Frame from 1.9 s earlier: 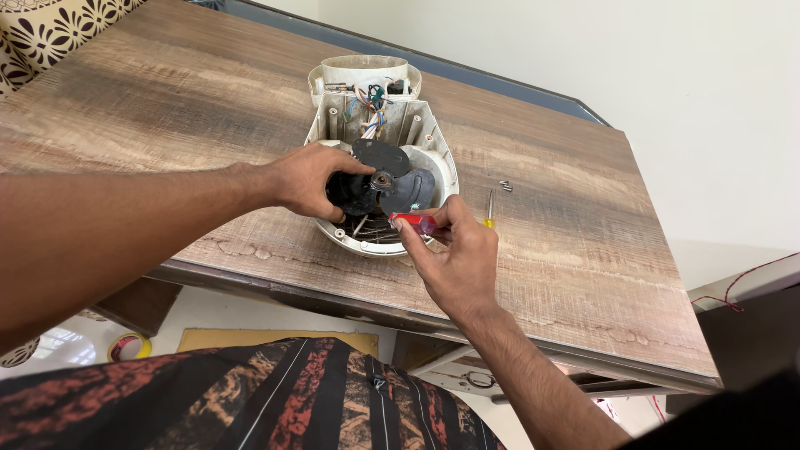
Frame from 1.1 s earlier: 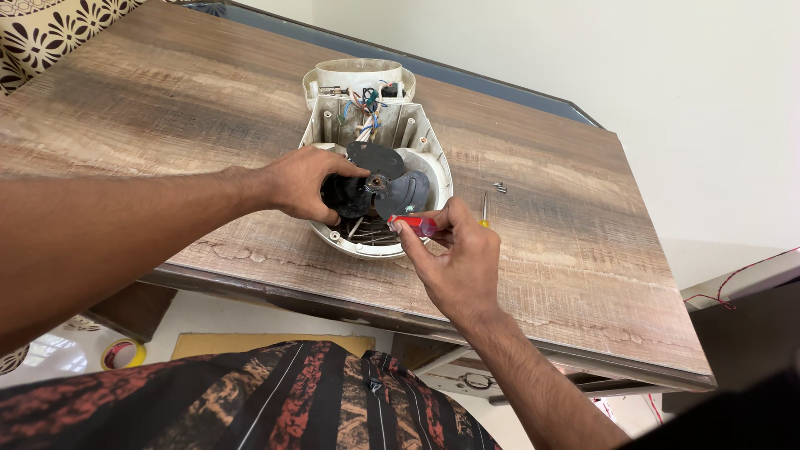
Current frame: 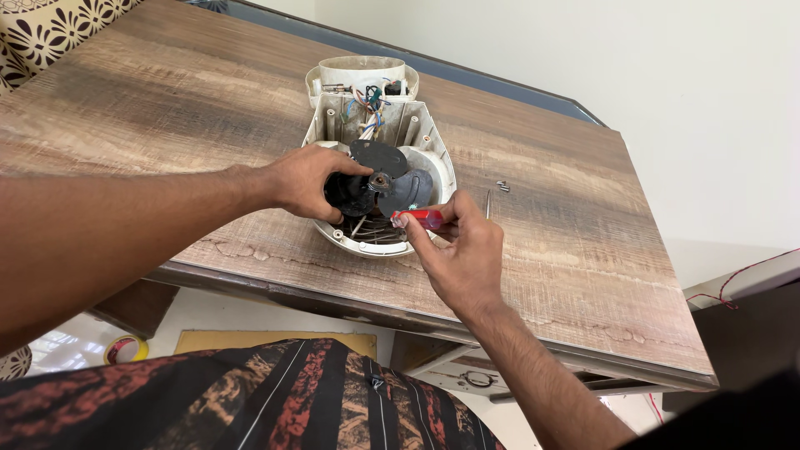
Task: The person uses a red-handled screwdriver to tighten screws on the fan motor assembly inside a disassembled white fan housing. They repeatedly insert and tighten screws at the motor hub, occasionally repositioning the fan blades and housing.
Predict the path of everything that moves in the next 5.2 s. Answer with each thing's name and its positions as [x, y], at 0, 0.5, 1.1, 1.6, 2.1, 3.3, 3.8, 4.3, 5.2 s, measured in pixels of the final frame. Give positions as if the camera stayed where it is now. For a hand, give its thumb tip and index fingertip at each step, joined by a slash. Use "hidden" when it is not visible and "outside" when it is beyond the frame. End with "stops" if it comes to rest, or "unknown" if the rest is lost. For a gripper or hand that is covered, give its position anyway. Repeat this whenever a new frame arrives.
red-handled screwdriver: [415, 219] [411, 206] [410, 196] [415, 188] [409, 190] [410, 191] [407, 181] [407, 171] [397, 185]
right hand: [407, 218]/[436, 226] [404, 203]/[428, 205] [404, 195]/[427, 200] [411, 186]/[436, 191] [400, 190]/[425, 195] [406, 190]/[429, 196] [403, 179]/[429, 182] [399, 171]/[425, 171] [389, 186]/[412, 182]

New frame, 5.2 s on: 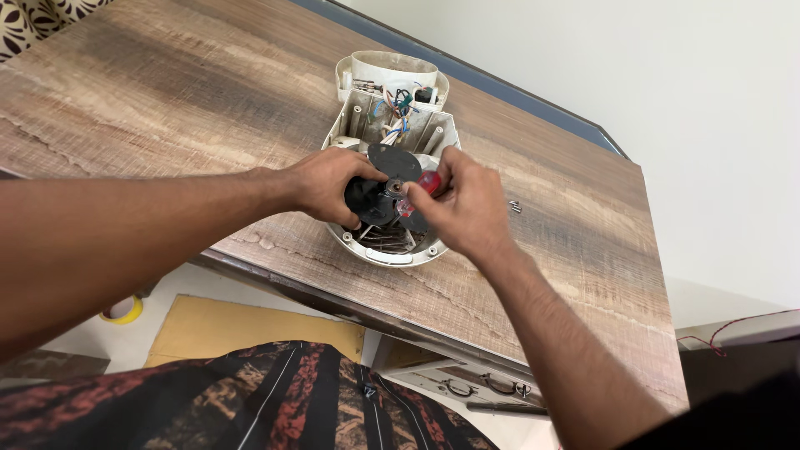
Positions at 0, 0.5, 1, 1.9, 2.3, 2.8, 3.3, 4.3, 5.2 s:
red-handled screwdriver: [420, 191] [430, 190] [479, 181] [499, 197] [519, 229] [509, 245] [501, 249] [498, 268] [498, 268]
white fan housing: [392, 184] [396, 187] [401, 180] [383, 170] [383, 170] [383, 170] [383, 170] [388, 184] [432, 174]
black three-blade fan impeller: [395, 188] [397, 190] [399, 185] [428, 178] stops
left hand: [350, 225]/[379, 177] [350, 227]/[380, 179] [346, 208]/[367, 165] [492, 186]/[490, 192] [497, 244]/[509, 221] [493, 274]/[493, 263] [489, 278]/[494, 266] [324, 189]/[309, 184] [377, 192]/[363, 173]
right hand: [412, 192]/[436, 191] [432, 179]/[460, 186] [507, 166]/[517, 169] [495, 221]/[500, 240] [497, 257]/[501, 262] [495, 272]/[500, 280] [489, 278]/[495, 284] [411, 248]/[439, 241] [469, 238]/[492, 226]

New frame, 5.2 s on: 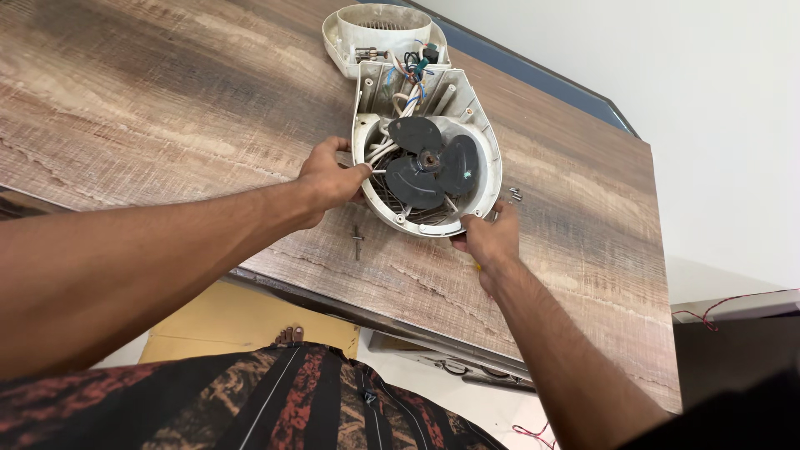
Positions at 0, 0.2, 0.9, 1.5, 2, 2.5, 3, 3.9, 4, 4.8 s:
white fan housing: [425, 153] [423, 155] [408, 144] stops
small silver screw: [358, 249] [358, 249] [358, 249] [359, 241] [360, 213] [381, 163] [389, 163] [408, 146] [419, 149] [526, 162]
small dark pin: [356, 233] [356, 233] [356, 233] [354, 234] [354, 209] [371, 164] [348, 156] [305, 142] stops
left hand: [366, 171]/[351, 151] [366, 168]/[352, 157] [350, 242]/[349, 235] [359, 250]/[359, 244] [359, 220]/[363, 222] [378, 178]/[383, 172] [324, 155]/[324, 148] [404, 134]/[403, 142] [420, 140]/[419, 142] [511, 167]/[513, 159]
right hand: [464, 219]/[488, 206] [463, 219]/[491, 215] [372, 247]/[376, 224] [367, 249]/[370, 241] [368, 226]/[371, 219] [387, 172]/[384, 174] [393, 172]/[395, 177] [406, 158]/[410, 157] [414, 158]/[420, 158] [529, 168]/[531, 166]

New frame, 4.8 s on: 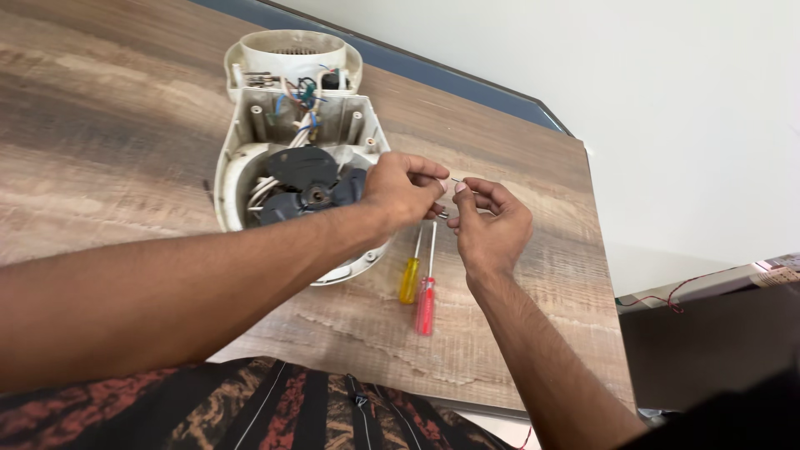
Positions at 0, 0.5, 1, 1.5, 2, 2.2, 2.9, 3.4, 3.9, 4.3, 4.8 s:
red-handled screwdriver: [428, 290] [428, 290] [428, 290] [428, 290] [428, 290] [428, 290] [428, 290] [428, 290] [428, 290] [428, 290] [466, 298]
small silver screw: [456, 181] [464, 194] [453, 208] [450, 203] [450, 202] [453, 204] [457, 204] [470, 207] [482, 212] stops
left hand: [444, 187]/[447, 178] [468, 227]/[453, 192] [463, 233]/[442, 209] [460, 232]/[438, 213] [454, 232]/[442, 203] [455, 230]/[444, 204] [456, 227]/[445, 218] [467, 228]/[458, 215] [469, 225]/[459, 199] [458, 247]/[453, 216] [456, 273]/[450, 249]
right hand: [460, 187]/[464, 184] [476, 212]/[472, 193] [466, 224]/[460, 205] [462, 227]/[464, 214] [460, 226]/[461, 215] [457, 223]/[460, 213] [461, 222]/[458, 202] [468, 222]/[465, 207] [477, 227]/[478, 210] [477, 250]/[477, 237] [459, 290]/[465, 283]

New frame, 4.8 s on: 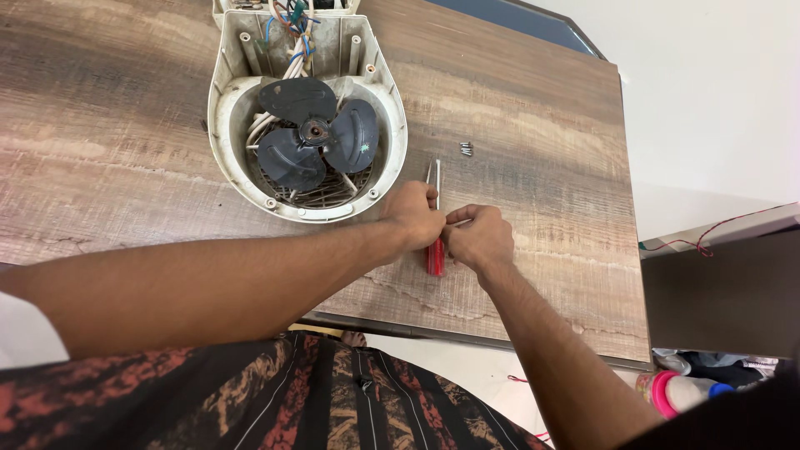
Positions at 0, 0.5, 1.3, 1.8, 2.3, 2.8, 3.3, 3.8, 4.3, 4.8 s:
red-handled screwdriver: [436, 231] [442, 195] [359, 144] [350, 144] [361, 132] [352, 134] [336, 134] [339, 130] [340, 141] [372, 145]
white fan housing: [308, 120] [308, 120] [308, 120] [277, 134] [292, 137] [300, 134] [287, 130] [296, 128] [302, 124] [314, 123]
black three-blade fan impeller: [315, 130] [315, 130] [289, 145] [280, 145] [293, 144] [303, 141] [292, 138] [302, 136] [306, 136] [329, 135]
white fan grille cover: [286, 6] [286, 6] [286, 6] [286, 6] [286, 6] [286, 6] [286, 6] [286, 6] outside [253, 0]
left hand: [439, 216]/[435, 195] [436, 186]/[434, 176] [294, 150]/[321, 122] [297, 181]/[313, 142] [294, 175]/[317, 140] [287, 159]/[307, 119] [302, 189]/[302, 147] [307, 192]/[308, 155] [279, 142]/[291, 108] [279, 128]/[305, 102]
right hand: [442, 234]/[449, 228] [442, 197]/[449, 197] [388, 145]/[389, 151] [386, 139]/[385, 144] [392, 135]/[396, 136] [387, 145]/[380, 143] [374, 151]/[377, 150] [373, 147]/[382, 142] [342, 173]/[381, 147] [378, 178]/[409, 156]

